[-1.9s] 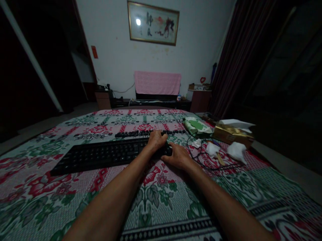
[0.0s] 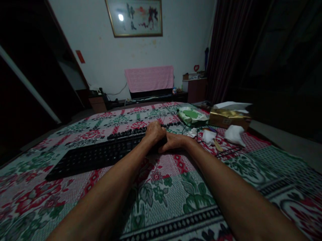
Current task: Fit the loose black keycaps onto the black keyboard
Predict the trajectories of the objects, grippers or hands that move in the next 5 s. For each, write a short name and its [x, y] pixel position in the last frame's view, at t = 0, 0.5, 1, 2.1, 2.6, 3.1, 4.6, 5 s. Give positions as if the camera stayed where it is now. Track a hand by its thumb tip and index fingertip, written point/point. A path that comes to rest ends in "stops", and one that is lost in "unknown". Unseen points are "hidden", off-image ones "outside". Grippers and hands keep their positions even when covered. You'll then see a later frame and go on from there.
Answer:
small black prying tool: hidden [156, 124] [153, 126] [146, 125] [144, 126] [144, 128] stops
black keycap: hidden hidden hidden [154, 132] [159, 132] [159, 133] [177, 125] [178, 125]
left hand: [162, 129]/[160, 129] [159, 128]/[159, 134] [157, 129]/[158, 133] [151, 127]/[154, 131] [151, 125]/[152, 129] [149, 125]/[150, 131] stops
right hand: [161, 152]/[153, 138] [160, 153]/[153, 134] [160, 153]/[153, 135] [156, 137]/[156, 132] [163, 134]/[160, 133] [161, 137]/[161, 137] [182, 128]/[178, 127] [183, 127]/[179, 125]

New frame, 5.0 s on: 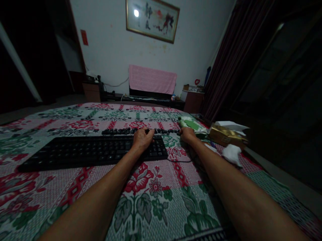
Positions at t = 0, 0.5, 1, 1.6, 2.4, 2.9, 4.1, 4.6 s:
left hand: [153, 130]/[154, 136] [153, 130]/[154, 135] [153, 130]/[153, 136] [153, 130]/[154, 135] [154, 133]/[154, 137] [156, 133]/[155, 138] [161, 136]/[158, 140] [160, 137]/[157, 139]
right hand: [183, 136]/[179, 134] [184, 136]/[180, 133] [183, 134]/[180, 133] [179, 135]/[180, 133] [165, 141]/[159, 138] [163, 140]/[157, 135] [165, 142]/[158, 138] [164, 142]/[157, 139]

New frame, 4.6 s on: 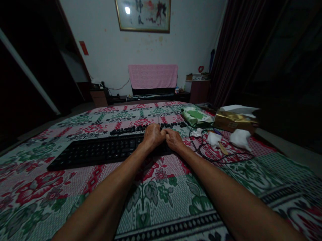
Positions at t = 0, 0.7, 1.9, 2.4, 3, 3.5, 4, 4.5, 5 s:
black keycap: hidden hidden [173, 132] [173, 134] [174, 135] [185, 119] [178, 124] [178, 124] hidden
left hand: [162, 130]/[160, 133] [155, 125]/[157, 129] [151, 123]/[152, 126] [151, 123]/[152, 126] [151, 123]/[152, 126] [151, 122]/[152, 126] [152, 123]/[153, 127] [152, 123]/[153, 128] [155, 127]/[155, 133]
right hand: [167, 135]/[161, 133] [160, 136]/[157, 132] [173, 134]/[172, 135] [176, 136]/[175, 139] [175, 136]/[173, 136] [186, 121]/[185, 119] [179, 125]/[177, 124] [179, 126]/[178, 124] [165, 129]/[161, 129]

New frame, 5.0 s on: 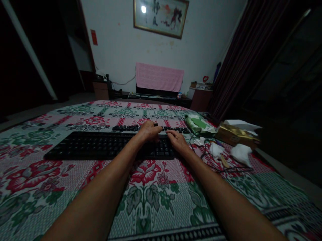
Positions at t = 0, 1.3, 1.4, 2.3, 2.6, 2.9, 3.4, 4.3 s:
black keycap: hidden hidden hidden hidden hidden hidden [164, 134] [177, 130]
left hand: [161, 130]/[160, 135] [163, 133]/[161, 137] [164, 133]/[161, 136] [162, 133]/[161, 136] [164, 131]/[162, 134] [159, 128]/[159, 132] [160, 125]/[161, 129] [158, 125]/[159, 130]
right hand: [169, 133]/[165, 132] [167, 135]/[162, 137] [167, 136]/[162, 137] [168, 136]/[162, 136] [167, 136]/[162, 137] [166, 136]/[161, 132] [163, 136]/[162, 135] [177, 133]/[176, 131]

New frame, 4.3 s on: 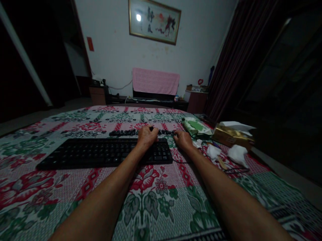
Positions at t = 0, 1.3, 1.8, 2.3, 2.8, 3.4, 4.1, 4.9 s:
black keyboard: [109, 152] [109, 152] [115, 152] [124, 152] [129, 152] [127, 153] [124, 153] [124, 153]
small black prying tool: [151, 129] [96, 132] [59, 137] [72, 138] [81, 138] [88, 138] [124, 136] [160, 133]
left hand: [155, 129]/[156, 134] [101, 129]/[105, 133] [69, 134]/[71, 141] [81, 136]/[81, 142] [88, 136]/[88, 141] [94, 136]/[92, 137] unknown
right hand: [174, 136]/[173, 134] [168, 145]/[166, 143] [168, 146]/[166, 143] [175, 144]/[174, 142] [179, 144]/[177, 141] [176, 143]/[174, 140] [175, 143]/[172, 140] [173, 145]/[169, 142]

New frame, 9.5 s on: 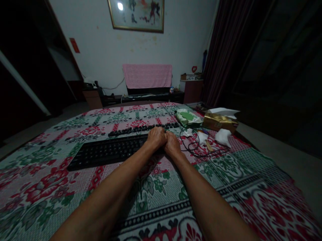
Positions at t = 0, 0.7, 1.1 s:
small black prying tool: [150, 126] [150, 122] [144, 129]
left hand: [164, 134]/[162, 135] [154, 127]/[155, 133] [150, 130]/[152, 137]
right hand: [163, 138]/[162, 138] [158, 138]/[152, 134] [154, 140]/[150, 139]

